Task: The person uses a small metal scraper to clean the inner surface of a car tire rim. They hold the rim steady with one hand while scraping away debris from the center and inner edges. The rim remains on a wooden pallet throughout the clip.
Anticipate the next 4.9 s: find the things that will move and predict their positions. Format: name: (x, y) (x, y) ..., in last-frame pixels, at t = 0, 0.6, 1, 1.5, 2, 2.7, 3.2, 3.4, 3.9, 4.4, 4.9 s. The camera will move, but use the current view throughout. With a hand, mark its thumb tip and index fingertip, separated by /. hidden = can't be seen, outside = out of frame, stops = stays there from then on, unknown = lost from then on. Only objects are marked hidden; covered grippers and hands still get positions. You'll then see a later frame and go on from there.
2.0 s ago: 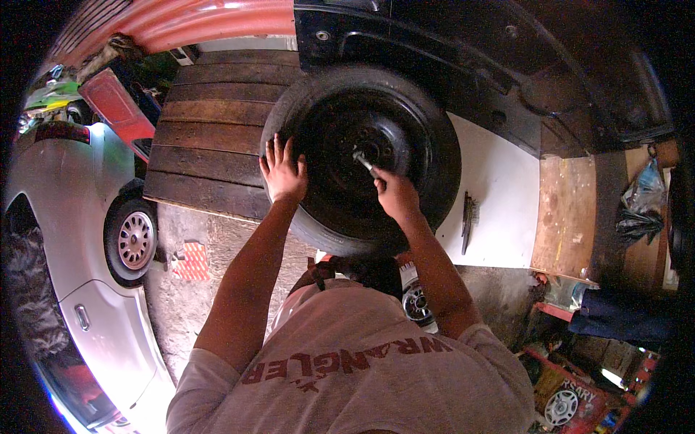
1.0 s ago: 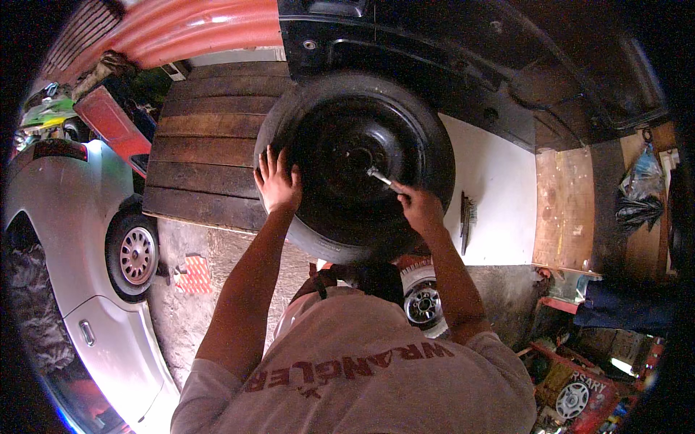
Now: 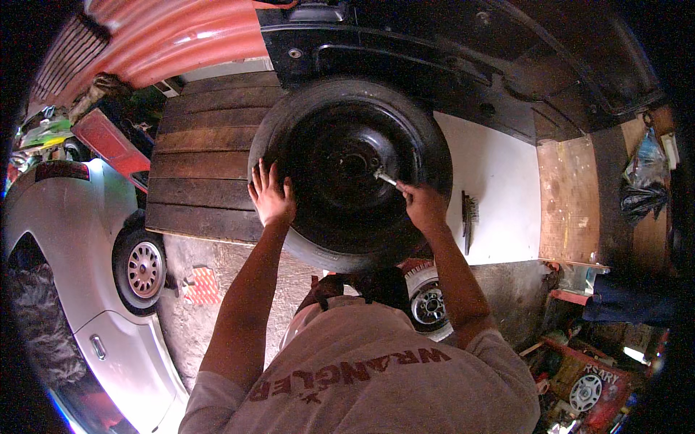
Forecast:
small metal scraper brush with dark handle: (395, 183) (398, 184) (387, 179) (384, 181) (377, 179) (378, 175) (376, 183) (382, 175) (386, 173) stops
left hand: (287, 178)/(272, 161) (287, 178)/(272, 160) (287, 177)/(273, 159) (287, 177)/(273, 160) (286, 176)/(271, 159) (277, 180)/(261, 163) (276, 180)/(258, 164) (277, 180)/(259, 164) (279, 180)/(262, 162) (284, 178)/(266, 160) unknown
right hand: (405, 194)/(399, 185) (407, 196)/(404, 183) (390, 189)/(390, 180) (384, 191)/(383, 178) (381, 186)/(379, 175) (381, 187)/(378, 176) (379, 196)/(376, 183) (384, 189)/(381, 176) (387, 182)/(386, 171) (387, 180)/(383, 169) (394, 180)/(389, 170)

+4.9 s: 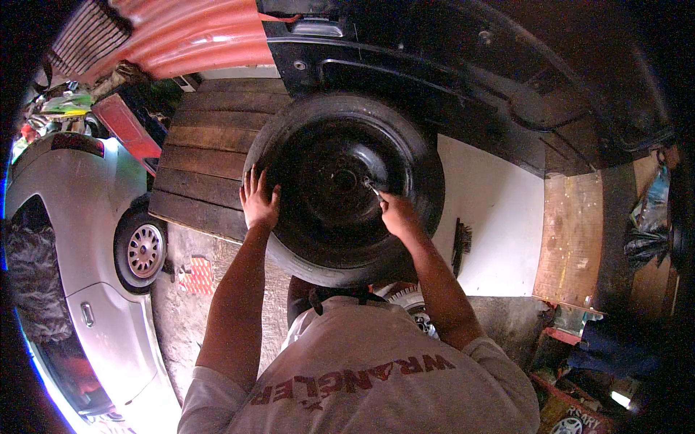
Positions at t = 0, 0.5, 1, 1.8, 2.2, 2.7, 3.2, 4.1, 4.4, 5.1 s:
small metal scraper brush with dark handle: (379, 195) (371, 198) (367, 172) (375, 168) (381, 184) (381, 182) (384, 197) (390, 183) (375, 181) (375, 176)
right hand: (384, 201)/(381, 189) (373, 208)/(372, 199) (371, 181)/(365, 168) (377, 177)/(374, 162) (386, 193)/(382, 180) (382, 188)/(385, 185) (390, 205)/(390, 194) (391, 190)/(394, 180) (378, 191)/(379, 180) (376, 181)/(374, 171)

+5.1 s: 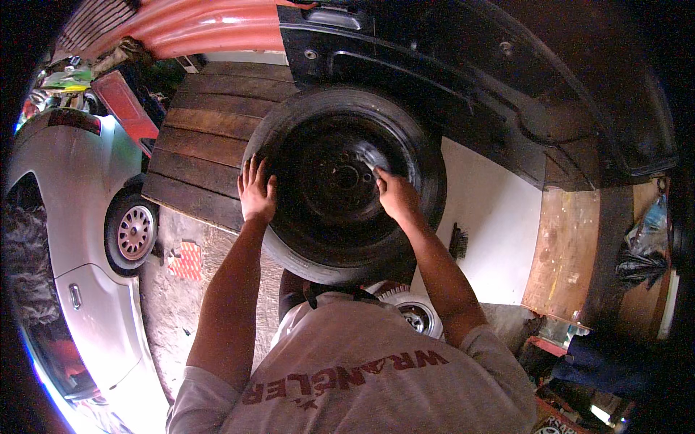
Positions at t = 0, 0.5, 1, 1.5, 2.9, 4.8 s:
small metal scraper brush with dark handle: (377, 174) (381, 185) (386, 187) (385, 195) (340, 172) (336, 200)
right hand: (378, 180)/(376, 169) (386, 196)/(382, 182) (391, 196)/(390, 186) (389, 205)/(386, 192) (344, 184)/(340, 170) (341, 208)/(334, 195)

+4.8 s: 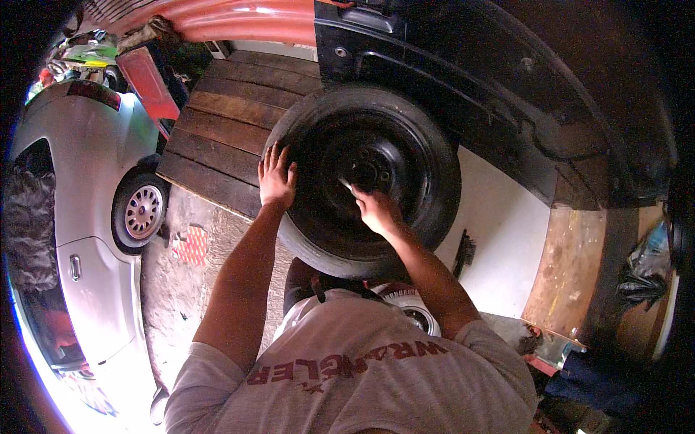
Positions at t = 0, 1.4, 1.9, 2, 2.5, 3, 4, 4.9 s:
small metal scraper brush with dark handle: (353, 190) (374, 167) (366, 172) (363, 179) (363, 180) (376, 166) (401, 165) (401, 179)
right hand: (357, 198)/(352, 185) (376, 178)/(375, 166) (370, 184)/(367, 172) (369, 192)/(366, 179) (369, 191)/(365, 177) (381, 175)/(378, 163) (404, 173)/(402, 165) (404, 189)/(403, 180)

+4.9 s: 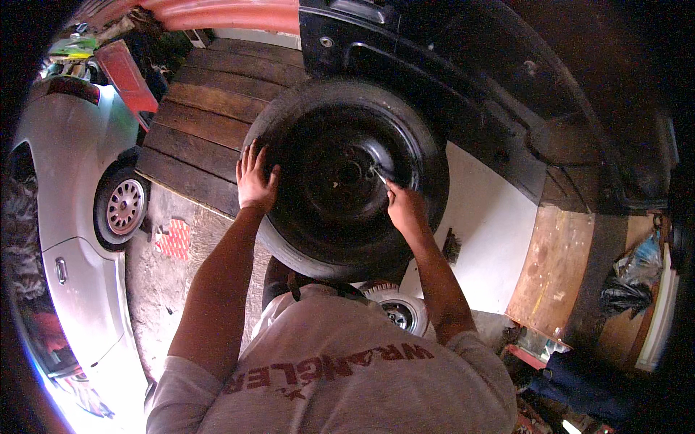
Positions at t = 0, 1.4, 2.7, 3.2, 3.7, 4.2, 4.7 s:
small metal scraper brush with dark handle: (386, 181) (407, 189) (392, 221) (367, 227) (376, 217) (363, 211) (350, 191)
right hand: (389, 193)/(387, 183) (409, 202)/(410, 191) (394, 230)/(395, 219) (372, 237)/(371, 224) (378, 227)/(377, 214) (366, 220)/(365, 210) (356, 205)/(354, 191)

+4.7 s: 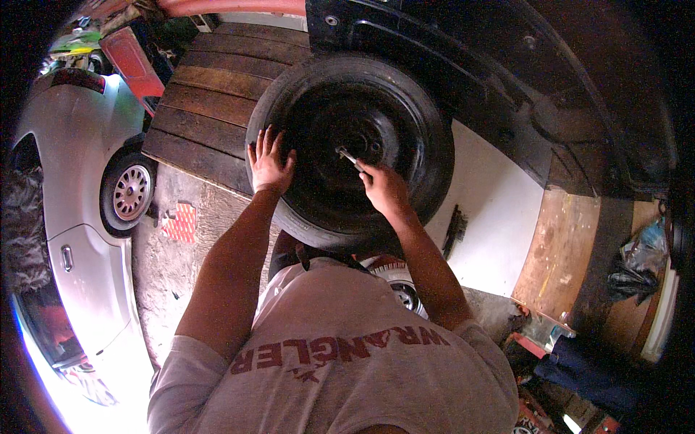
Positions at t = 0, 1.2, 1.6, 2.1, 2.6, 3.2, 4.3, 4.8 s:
small metal scraper brush with dark handle: (356, 163) (387, 172) (388, 174) (376, 138) (369, 140) (402, 156) (236, 127) (243, 129)
right hand: (363, 176)/(360, 163) (389, 183)/(390, 170) (389, 186)/(397, 173) (377, 159)/(389, 153) (377, 155)/(385, 149) (389, 177)/(400, 169) (235, 152)/(244, 144) (243, 144)/(250, 135)

